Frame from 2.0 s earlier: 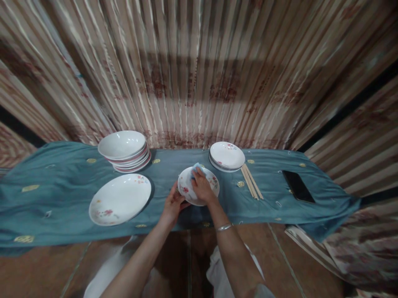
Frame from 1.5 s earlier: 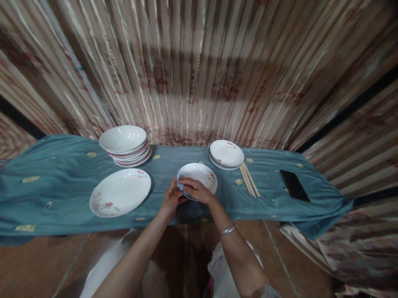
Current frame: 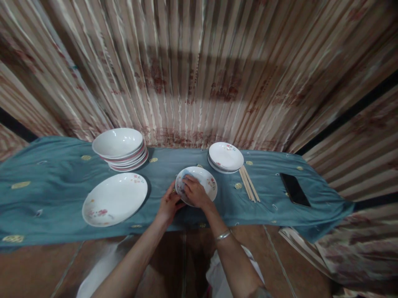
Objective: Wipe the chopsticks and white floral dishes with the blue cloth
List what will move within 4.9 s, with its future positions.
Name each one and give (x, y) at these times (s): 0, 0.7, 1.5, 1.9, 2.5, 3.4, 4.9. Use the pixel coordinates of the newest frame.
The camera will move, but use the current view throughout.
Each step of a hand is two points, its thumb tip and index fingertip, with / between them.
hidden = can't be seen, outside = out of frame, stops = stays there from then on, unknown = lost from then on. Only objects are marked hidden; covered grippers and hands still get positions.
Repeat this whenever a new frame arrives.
white floral plate: (197, 186) (198, 185) (196, 186) (196, 187) (196, 188) (198, 189) (205, 178)
blue cloth: (185, 180) (193, 211) (212, 180) (202, 169) (178, 182) (210, 193) (207, 205)
left hand: (183, 193)/(178, 180) (183, 194)/(178, 180) (184, 194)/(176, 181) (184, 195)/(176, 182) (183, 196)/(178, 181) (185, 196)/(176, 181) (190, 188)/(179, 180)
right hand: (186, 186)/(180, 182) (194, 208)/(186, 208) (217, 183)/(210, 178) (202, 175)/(199, 166) (181, 191)/(174, 179) (216, 198)/(206, 196) (208, 191)/(205, 191)

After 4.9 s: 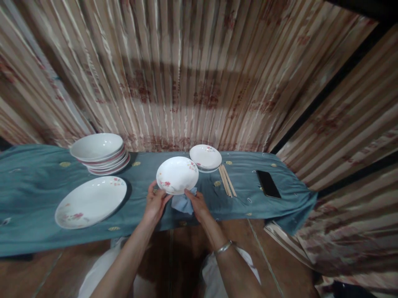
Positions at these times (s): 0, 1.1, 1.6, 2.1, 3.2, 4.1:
white floral plate: (177, 175) (205, 155) (207, 154) (206, 155) stops
white floral plate: (91, 201) (91, 201) (91, 201) (91, 201) (94, 203) (100, 201)
blue cloth: (183, 203) (202, 177) (203, 175) (202, 177) (130, 219) (134, 223)
left hand: (167, 187)/(158, 181) (195, 158)/(189, 152) (197, 158)/(193, 151) (198, 162)/(193, 154) (82, 217)/(71, 214) (89, 221)/(56, 212)
right hand: (184, 189)/(182, 190) (209, 168)/(205, 169) (209, 167)/(207, 168) (206, 169)/(204, 170) (129, 209)/(132, 196) (133, 212)/(133, 197)

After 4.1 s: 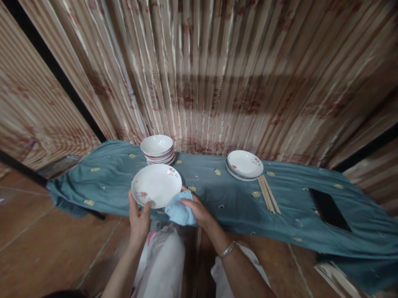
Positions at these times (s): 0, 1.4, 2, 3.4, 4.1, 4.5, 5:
white floral plate: (157, 185) (207, 189) stops
blue cloth: (180, 209) (210, 202) (197, 181) (200, 199) (209, 184) (209, 200) (197, 192)
left hand: (151, 199)/(132, 187) (191, 186)/(189, 180) (195, 187)/(192, 178) stops
right hand: (181, 200)/(179, 188) (211, 204)/(204, 202) (197, 189)/(194, 176) (202, 198)/(195, 195) (212, 186)/(208, 181) (213, 200)/(209, 197) (200, 191)/(194, 185)

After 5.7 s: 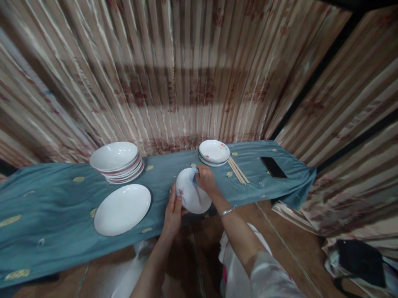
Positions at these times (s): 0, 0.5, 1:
blue cloth: (195, 172) (205, 186) (201, 207)
right hand: (198, 174)/(195, 169) (210, 185)/(208, 186) (204, 203)/(202, 205)

